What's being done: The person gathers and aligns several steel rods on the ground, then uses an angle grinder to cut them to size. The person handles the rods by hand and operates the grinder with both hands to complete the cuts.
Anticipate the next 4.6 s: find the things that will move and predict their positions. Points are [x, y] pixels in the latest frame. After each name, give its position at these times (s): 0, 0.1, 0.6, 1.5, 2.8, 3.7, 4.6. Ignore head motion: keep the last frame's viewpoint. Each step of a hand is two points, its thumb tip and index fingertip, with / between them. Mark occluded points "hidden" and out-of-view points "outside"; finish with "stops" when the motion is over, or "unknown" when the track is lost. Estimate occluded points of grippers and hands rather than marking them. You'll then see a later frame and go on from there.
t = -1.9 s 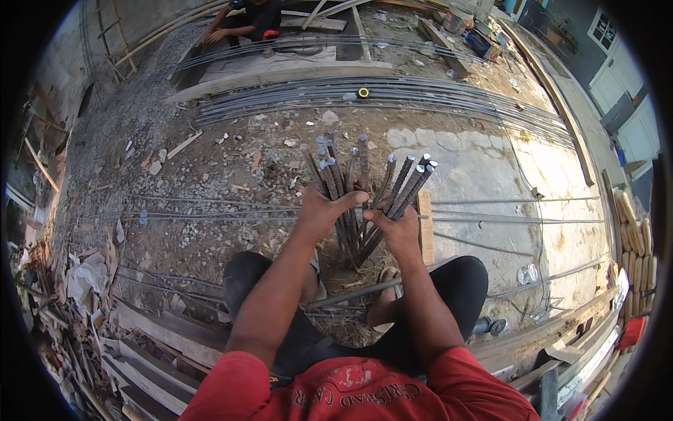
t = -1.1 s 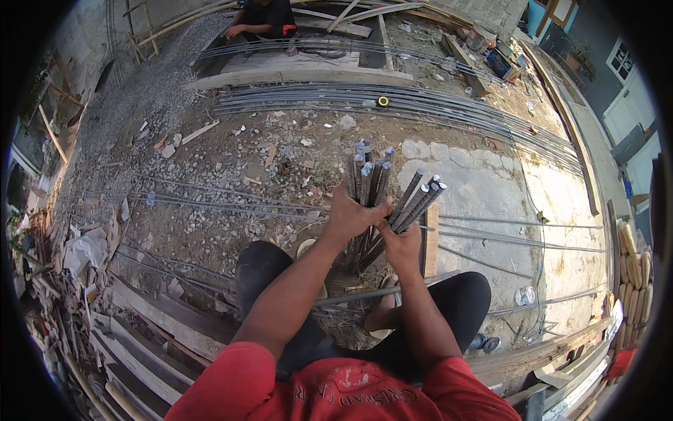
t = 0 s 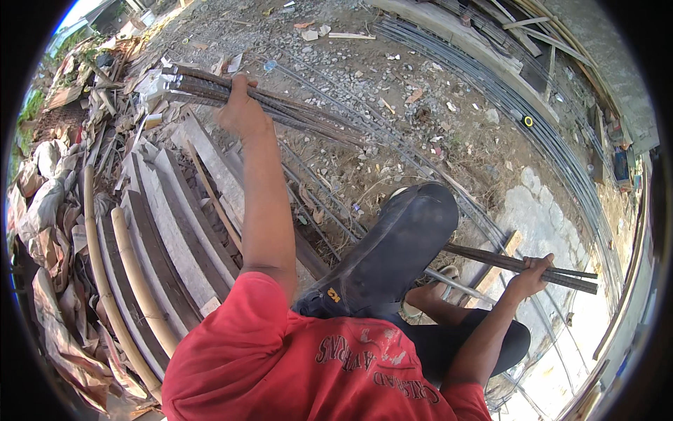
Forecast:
thick bundle of short rebar pieces: [263, 103] [261, 144] [260, 198] [266, 188] stops
thin bundle of short rebar pieces: [520, 266] [518, 267] [519, 266] [520, 231] [515, 222] [496, 169] [335, 138]
left hand: [241, 78]/[236, 80] [225, 125]/[221, 127] [206, 213]/[208, 211] [527, 248]/[540, 213] [528, 222]/[526, 211] [518, 120]/[502, 133] [327, 103]/[320, 118]
right hand: [551, 257]/[541, 261] [549, 257]/[541, 258] [549, 251]/[539, 257] [497, 225]/[496, 212] [488, 225]/[490, 216] [507, 253]/[537, 233] [471, 300]/[467, 298]

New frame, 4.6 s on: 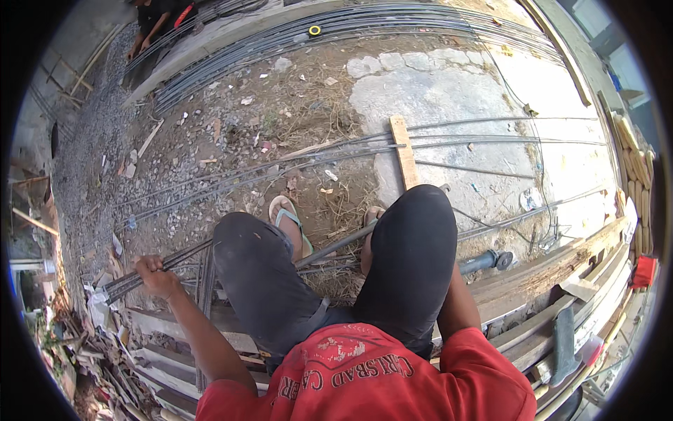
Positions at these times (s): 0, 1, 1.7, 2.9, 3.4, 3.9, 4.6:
thin bundle of short rebar pieces: [166, 264] [170, 310] [215, 329] [241, 380] hidden hidden [239, 281]
left hand: [139, 255]/[145, 268] [135, 337]/[146, 340] [187, 364]/[193, 365] [232, 365]/[238, 356] [233, 297]/[236, 296] [237, 308]/[230, 299] [290, 309]/[285, 301]
right hand: [409, 217]/[407, 216] [385, 159]/[385, 159] [355, 183]/[360, 177] [508, 152]/[496, 146] [391, 289]/[392, 288] [357, 274]/[355, 274] [343, 301]/[341, 300]

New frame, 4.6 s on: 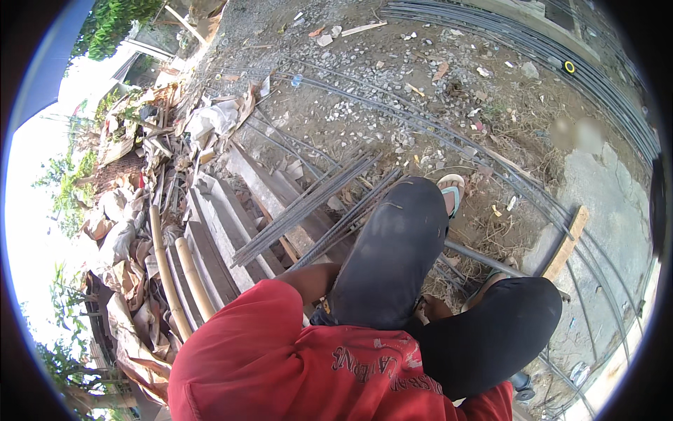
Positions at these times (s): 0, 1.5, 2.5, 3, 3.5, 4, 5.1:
long ribbed steel rod: [294, 140] [294, 140] [307, 135] [314, 132] [294, 95] [435, 105] [519, 181]
left hand: [381, 269]/[383, 260] [321, 181]/[318, 185] [334, 179]/[325, 184] [322, 162]/[315, 170] [298, 117]/[300, 119] [477, 155]/[481, 161] [477, 163]/[483, 157]
right hand: [422, 303]/[420, 301] [477, 302]/[496, 280] [472, 301]/[486, 289] [473, 303]/[485, 297] [466, 296]/[474, 295] [553, 251]/[556, 250] [533, 208]/[525, 209]

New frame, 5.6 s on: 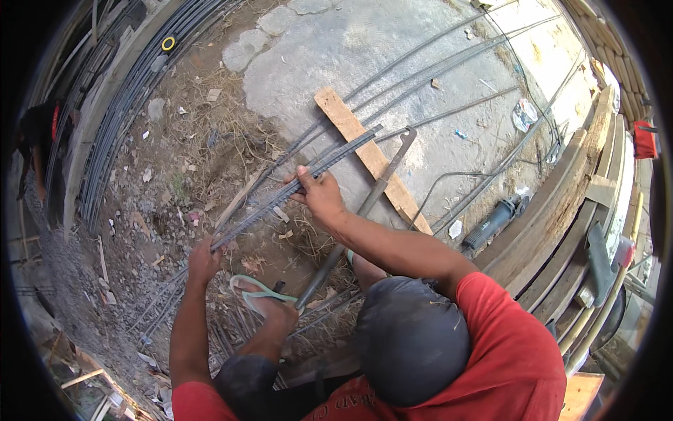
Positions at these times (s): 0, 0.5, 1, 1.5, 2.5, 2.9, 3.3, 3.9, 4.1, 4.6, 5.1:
long ribbed steel rod: [263, 210] [314, 173] [332, 165] [325, 165] [344, 150] [351, 149] [352, 144] [344, 151] [346, 151] [345, 150] [351, 151]
dark steel rod: [447, 113] [447, 113] [452, 112] [444, 115] [435, 104] stops
left hand: [220, 249]/[213, 245] [272, 216]/[260, 215] [290, 204]/[278, 202] [286, 201]/[273, 198] [277, 208]/[270, 198] [296, 189]/[290, 191] [304, 182]/[297, 190] [297, 188]/[288, 192] [293, 190]/[286, 193] [293, 191]/[288, 198] [297, 191]/[291, 192]
right hand: [302, 166]/[297, 173] [463, 57]/[457, 61] [452, 104]/[456, 115] [438, 108]/[439, 120] [418, 89]/[413, 96] [440, 81]/[435, 90] [446, 72]/[442, 79] [439, 74]/[434, 83] [441, 76]/[435, 83] [444, 79]/[439, 84] [454, 83]/[451, 90]

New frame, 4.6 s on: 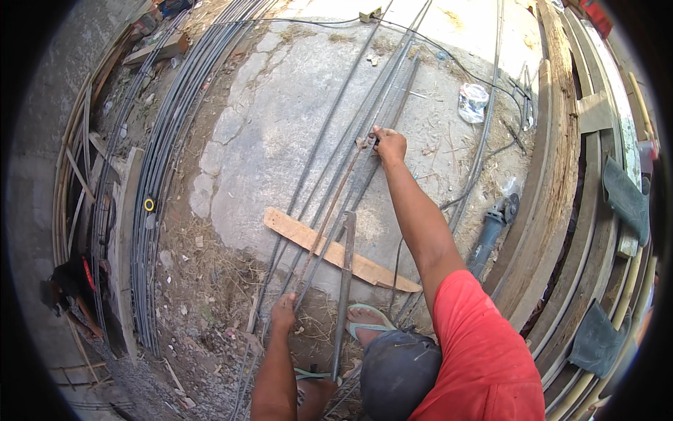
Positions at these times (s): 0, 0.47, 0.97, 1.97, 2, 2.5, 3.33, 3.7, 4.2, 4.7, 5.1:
metal pipe rebar bender: [344, 289] [344, 289] [344, 289] [344, 289] [344, 289] [344, 289] [344, 289] [344, 289] [344, 289] [346, 299] [344, 314]
long ribbed steel rod: [313, 250] [319, 248] [321, 230] [321, 230] [321, 230] [323, 228] [320, 229] [316, 229] [311, 233] [299, 285] [299, 285]
left hand: [293, 294]/[294, 299] [297, 292]/[295, 293] [230, 384]/[228, 388] [270, 325]/[263, 316] [273, 317]/[265, 306] [303, 273]/[298, 267] [302, 275]/[299, 271] [298, 276]/[297, 271] [296, 279]/[288, 272] [352, 324]/[337, 314] [356, 309]/[345, 310]
right hand: [374, 128]/[374, 134] [385, 127]/[389, 131] [546, 189]/[558, 177] [526, 180]/[535, 175] [514, 177]/[523, 170] [351, 157]/[346, 163] [348, 163]/[343, 169] [346, 162]/[341, 167] [339, 164]/[334, 170] [391, 296]/[397, 295] [404, 309]/[410, 306]

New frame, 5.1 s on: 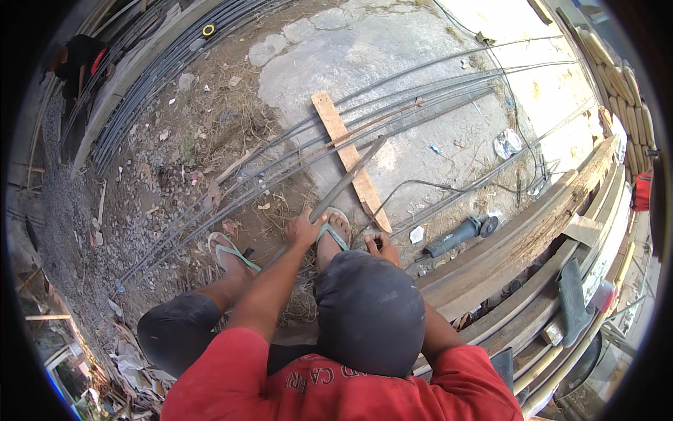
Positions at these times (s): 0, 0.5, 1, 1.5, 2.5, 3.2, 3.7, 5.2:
thin bundle of short rebar pieces: hidden hidden [216, 377] [236, 357] [256, 400] stops
metal pipe rebar bender: [321, 208] [445, 173] [370, 248] [324, 288] hidden hidden hidden [205, 352]
left hand: [326, 216]/[313, 214] [321, 185]/[321, 154] [177, 371]/[175, 365] [251, 379]/[247, 375] [248, 380]/[248, 374] [168, 343]/[156, 325] [160, 337]/[152, 323] [164, 350]/[160, 340]
right hand: [367, 240]/[372, 242] [466, 134]/[456, 145] [403, 208]/[409, 221] [374, 218]/[384, 229] [382, 244]/[394, 252] [395, 163]/[391, 139] [390, 144]/[389, 122] [294, 180]/[281, 162]

